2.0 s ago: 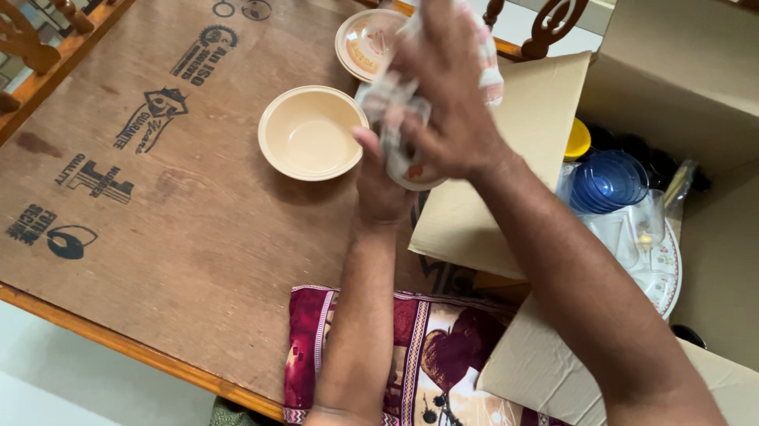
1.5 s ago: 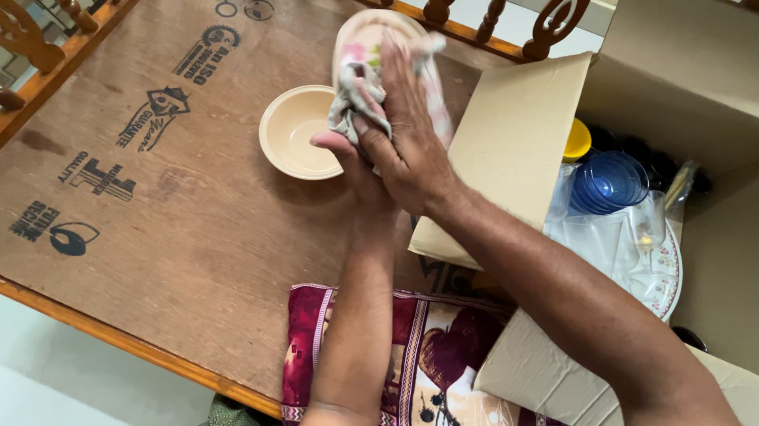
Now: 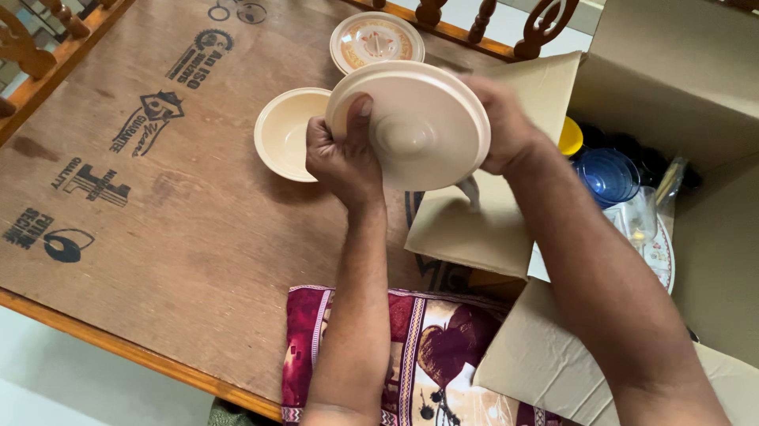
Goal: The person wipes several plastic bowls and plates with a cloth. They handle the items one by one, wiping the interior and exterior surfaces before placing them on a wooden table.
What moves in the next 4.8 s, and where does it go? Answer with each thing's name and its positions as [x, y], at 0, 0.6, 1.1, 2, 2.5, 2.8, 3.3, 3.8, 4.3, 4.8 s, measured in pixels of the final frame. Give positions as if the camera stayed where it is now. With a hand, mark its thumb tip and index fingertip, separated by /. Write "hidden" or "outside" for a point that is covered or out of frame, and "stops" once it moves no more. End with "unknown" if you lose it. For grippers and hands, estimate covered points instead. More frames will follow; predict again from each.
cream lid with flower print: [408, 127] [391, 146] [402, 146] [427, 145] [372, 71] [424, 118] [381, 108] [440, 137] [441, 107] [480, 105]
pink and white striped cloth: [470, 189] [342, 70] [388, 40] [404, 70] [424, 42] [451, 63] [387, 97] [423, 101] [439, 70] [487, 83]
left hand: [366, 102]/[357, 127] [344, 112]/[333, 110] [399, 135]/[420, 104] [379, 111]/[387, 108] [334, 112]/[334, 101] [341, 119]/[379, 84] [297, 130]/[365, 72] [384, 117]/[428, 92] [432, 147]/[431, 124] [376, 106]/[424, 95]
right hand: [447, 70]/[410, 85] [386, 119]/[351, 101] [403, 69]/[403, 17] [420, 93]/[402, 32] [421, 66]/[427, 7] [457, 81]/[445, 32] [366, 170]/[346, 148] [429, 71]/[424, 36] [457, 13]/[456, 38] [478, 37]/[481, 47]

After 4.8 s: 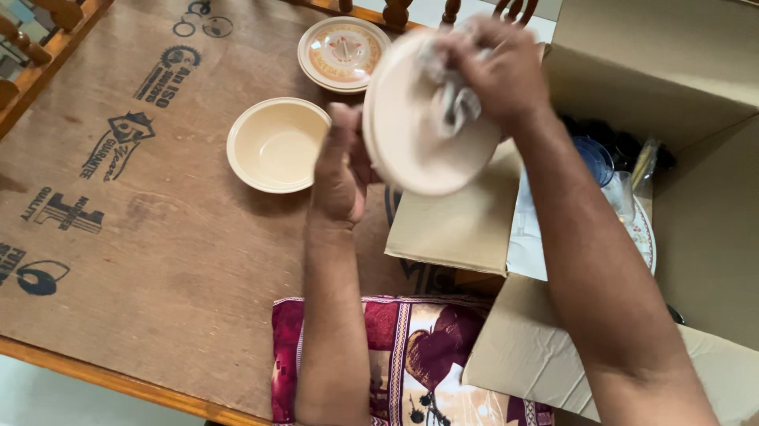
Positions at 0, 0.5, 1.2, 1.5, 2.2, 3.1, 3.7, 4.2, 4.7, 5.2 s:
cream lid with flower print: [429, 114] [298, 96] [376, 112] [383, 152] [389, 190] stops
plain beige plastic bowl: [280, 144] [280, 144] [280, 144] [270, 150] [257, 135] [389, 115] [287, 117] [365, 78] [355, 24] [388, 98]
pink and white striped cloth: [453, 83] [339, 128] [440, 135] [435, 160] [439, 175] [357, 99] [346, 127] [428, 87] [348, 140] [431, 95]
left hand: [338, 114]/[390, 98] [259, 156]/[261, 162] [358, 125]/[301, 113] [345, 171]/[330, 150] [313, 148]/[310, 132] [355, 127]/[355, 106] [283, 127]/[300, 113] [310, 138]/[341, 126] [369, 131]/[370, 115] [291, 128]/[326, 132]
right hand: [440, 38]/[445, 46] [357, 90]/[358, 89] [428, 98]/[431, 95] [429, 128]/[436, 133] [426, 151]/[433, 151] [355, 70]/[363, 50] [342, 120]/[349, 50] [436, 43]/[413, 29] [342, 102]/[382, 35] [433, 31]/[417, 43]

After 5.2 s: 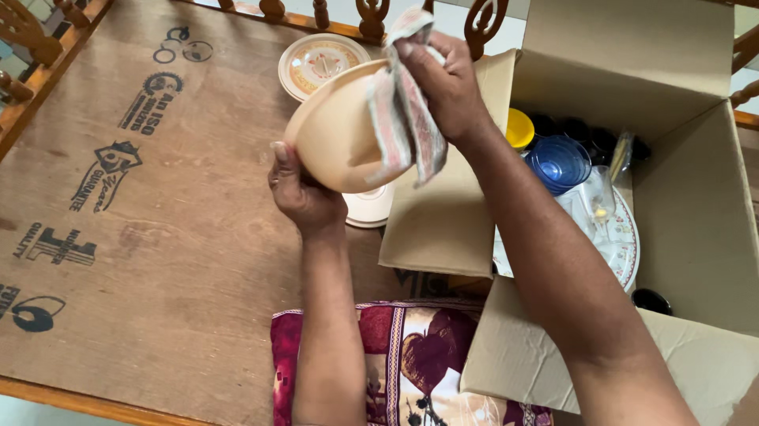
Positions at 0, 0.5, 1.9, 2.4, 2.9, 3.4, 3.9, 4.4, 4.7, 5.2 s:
plain beige plastic bowl: [347, 128] [309, 105] [339, 144] [335, 141] [323, 131] [340, 131] [323, 139] [334, 123] [305, 125] [319, 124]
pink and white striped cloth: [406, 106] [342, 125] [366, 166] [344, 106] [381, 127] [340, 101] [350, 82] [370, 143] [425, 188] [309, 98]
left hand: [272, 148]/[307, 149] [286, 146]/[311, 110] [301, 153]/[343, 128] [280, 167]/[321, 125] [337, 182]/[285, 97] [342, 183]/[313, 105] [286, 171]/[329, 105] [347, 184]/[301, 101] [333, 158]/[247, 114] [304, 164]/[311, 107]
right hand: [401, 45]/[388, 57] [344, 90]/[335, 90] [373, 176]/[352, 186] [361, 121]/[330, 95] [373, 70]/[360, 76] [321, 133]/[325, 97] [340, 108]/[329, 106] [364, 122]/[361, 96] [389, 163]/[400, 177] [328, 100]/[303, 127]

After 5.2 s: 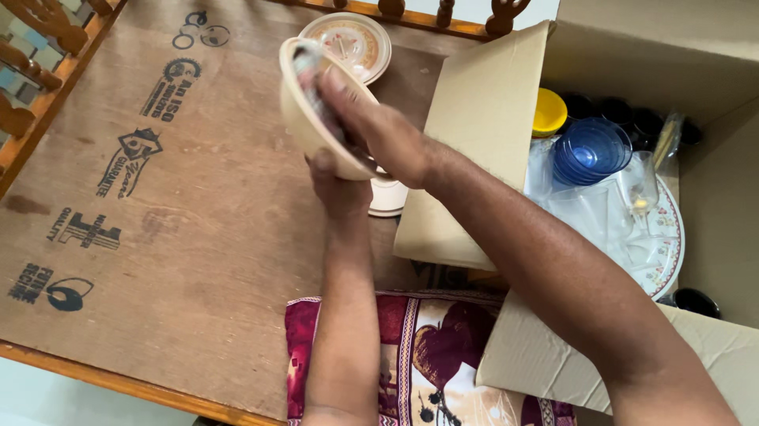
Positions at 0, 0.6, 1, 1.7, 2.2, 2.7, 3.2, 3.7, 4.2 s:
plain beige plastic bowl: [330, 112] [306, 118] [350, 121] [373, 110] [310, 119] [375, 133] [378, 115] [339, 98] [394, 112]
pink and white striped cloth: [318, 85] [406, 76] [359, 107] [383, 43] [361, 116] [368, 90] [379, 47] [456, 143] [395, 104]
left hand: [314, 155]/[322, 94] [252, 154]/[280, 100] [297, 135]/[334, 95] [408, 162]/[309, 83] [262, 143]/[297, 95] [328, 154]/[370, 119] [405, 175]/[326, 83] [410, 143]/[277, 102] [449, 148]/[367, 82]
right hand: [337, 86]/[313, 115] [401, 78]/[389, 60] [343, 150]/[313, 113] [405, 22]/[368, 21] [387, 116]/[352, 95] [375, 73]/[357, 29] [351, 89]/[354, 57] [413, 145]/[407, 147] [388, 43]/[371, 48]

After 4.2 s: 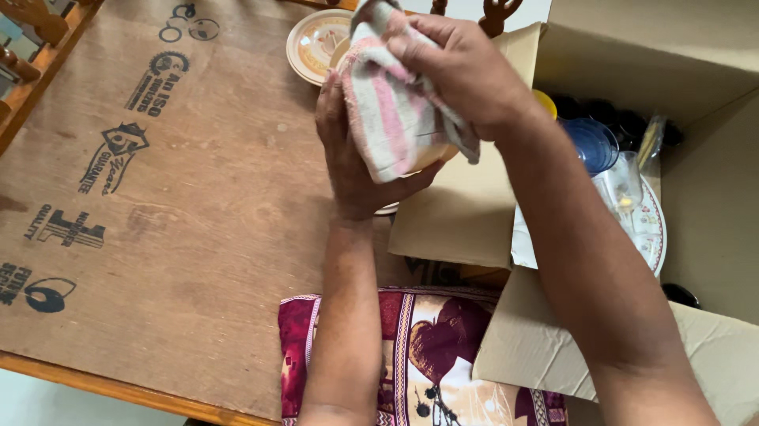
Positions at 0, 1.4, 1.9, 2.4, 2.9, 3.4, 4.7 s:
cream lid with flower print: [387, 208] [387, 208] [387, 208] [387, 208] [387, 208] [387, 208] [361, 166]
plain beige plastic bowl: [397, 112] [248, 90] [406, 117] [318, 99] [224, 80] [262, 145] [254, 150]
pink and white striped cloth: [397, 104] [304, 118] [398, 87] [306, 70] [391, 134] [432, 154] [421, 170]
left hand: [449, 149]/[372, 81] [302, 110]/[315, 86] [310, 105]/[337, 98] [285, 107]/[315, 94] [206, 149]/[222, 122] [311, 129]/[302, 136] [392, 166]/[359, 167]
right hand: [392, 44]/[375, 48] [351, 94]/[332, 92] [421, 32]/[406, 59] [355, 57]/[335, 48] [410, 110]/[396, 101] [443, 144]/[439, 132] [410, 152]/[413, 142]

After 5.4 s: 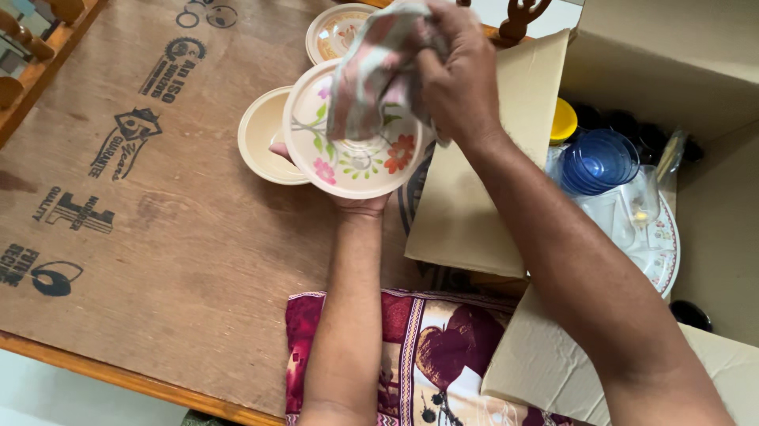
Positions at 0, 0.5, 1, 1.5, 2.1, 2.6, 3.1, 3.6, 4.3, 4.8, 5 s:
cream lid with flower print: [353, 130] [357, 123] [339, 123] [384, 123] [318, 124] [352, 115] [329, 121] [343, 117] [324, 123] [331, 121] [316, 120]
pink and white striped cloth: [379, 69] [314, 148] [383, 181] [374, 58] [341, 102] [298, 100] [397, 61] [395, 103] [360, 101] [384, 109] [414, 192]
left hand: [271, 145]/[340, 73] [303, 142]/[330, 100] [273, 151]/[313, 87] [322, 145]/[358, 105] [238, 169]/[293, 80] [298, 134]/[329, 86] [263, 155]/[313, 81] [309, 151]/[338, 103] [240, 160]/[288, 82] [275, 159]/[302, 95] [297, 158]/[313, 102]
right hand: [421, 42]/[409, 13] [319, 172]/[292, 149] [380, 152]/[395, 161] [384, 55]/[393, 18] [360, 116]/[345, 99] [325, 151]/[307, 104] [403, 82]/[393, 58] [388, 63]/[370, 44] [399, 103]/[375, 123] [391, 128]/[382, 129] [374, 150]/[365, 143]

